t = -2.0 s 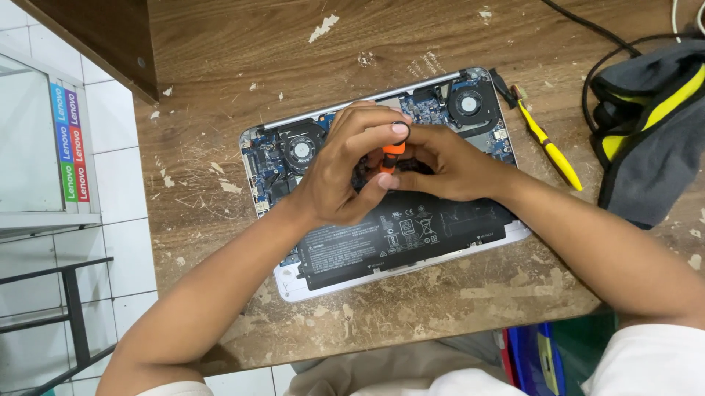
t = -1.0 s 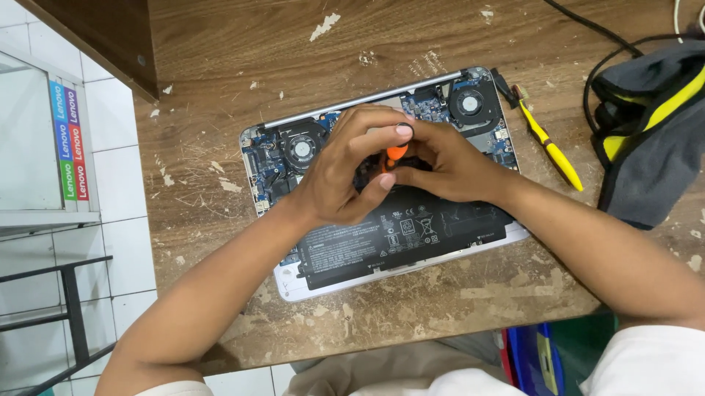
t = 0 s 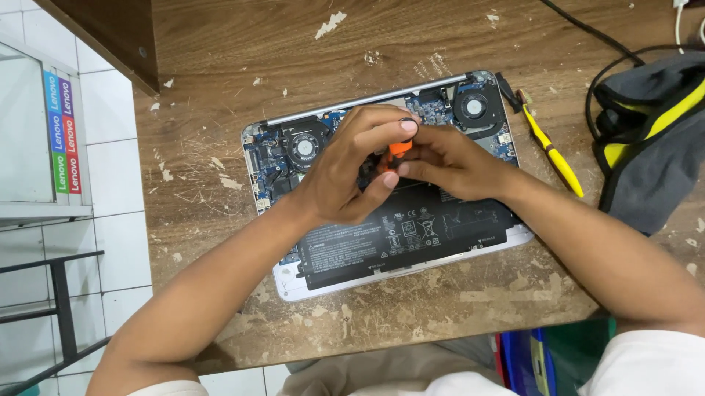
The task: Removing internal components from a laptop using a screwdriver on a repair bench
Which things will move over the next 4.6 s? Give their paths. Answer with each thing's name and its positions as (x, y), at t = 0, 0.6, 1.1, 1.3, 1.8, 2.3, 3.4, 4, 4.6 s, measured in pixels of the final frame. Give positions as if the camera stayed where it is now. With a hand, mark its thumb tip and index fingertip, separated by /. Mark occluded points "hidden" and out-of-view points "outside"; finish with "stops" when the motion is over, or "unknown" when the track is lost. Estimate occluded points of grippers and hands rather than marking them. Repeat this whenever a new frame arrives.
left hand: (393, 175)/(414, 126) (395, 179)/(417, 133) (395, 177)/(416, 131) (396, 176)/(417, 127) (397, 177)/(417, 128) (400, 167)/(420, 131) (398, 167)/(412, 138) (400, 171)/(413, 142) (412, 167)/(408, 141)
right hand: (403, 169)/(379, 150) (401, 167)/(375, 162) (402, 170)/(377, 159) (398, 170)/(376, 151) (396, 176)/(375, 149) (395, 185)/(367, 163) (396, 184)/(372, 160) (399, 175)/(375, 166) (391, 183)/(372, 164)

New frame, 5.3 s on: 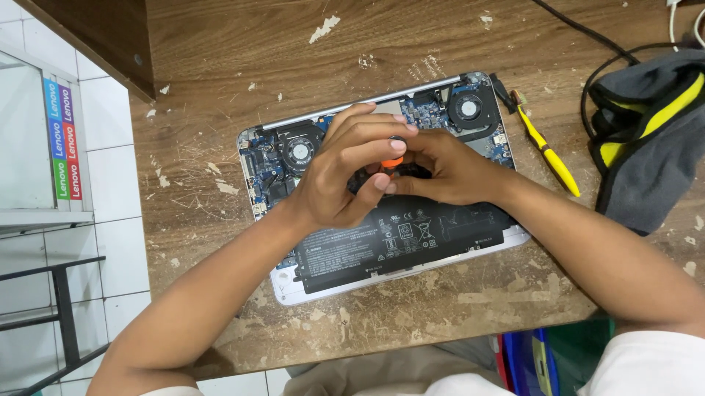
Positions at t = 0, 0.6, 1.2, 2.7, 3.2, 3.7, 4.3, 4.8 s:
right hand: (391, 185)/(371, 160) (388, 184)/(368, 158) (395, 175)/(373, 167) (391, 178)/(370, 154) (400, 171)/(378, 158) (397, 174)/(373, 166) stops

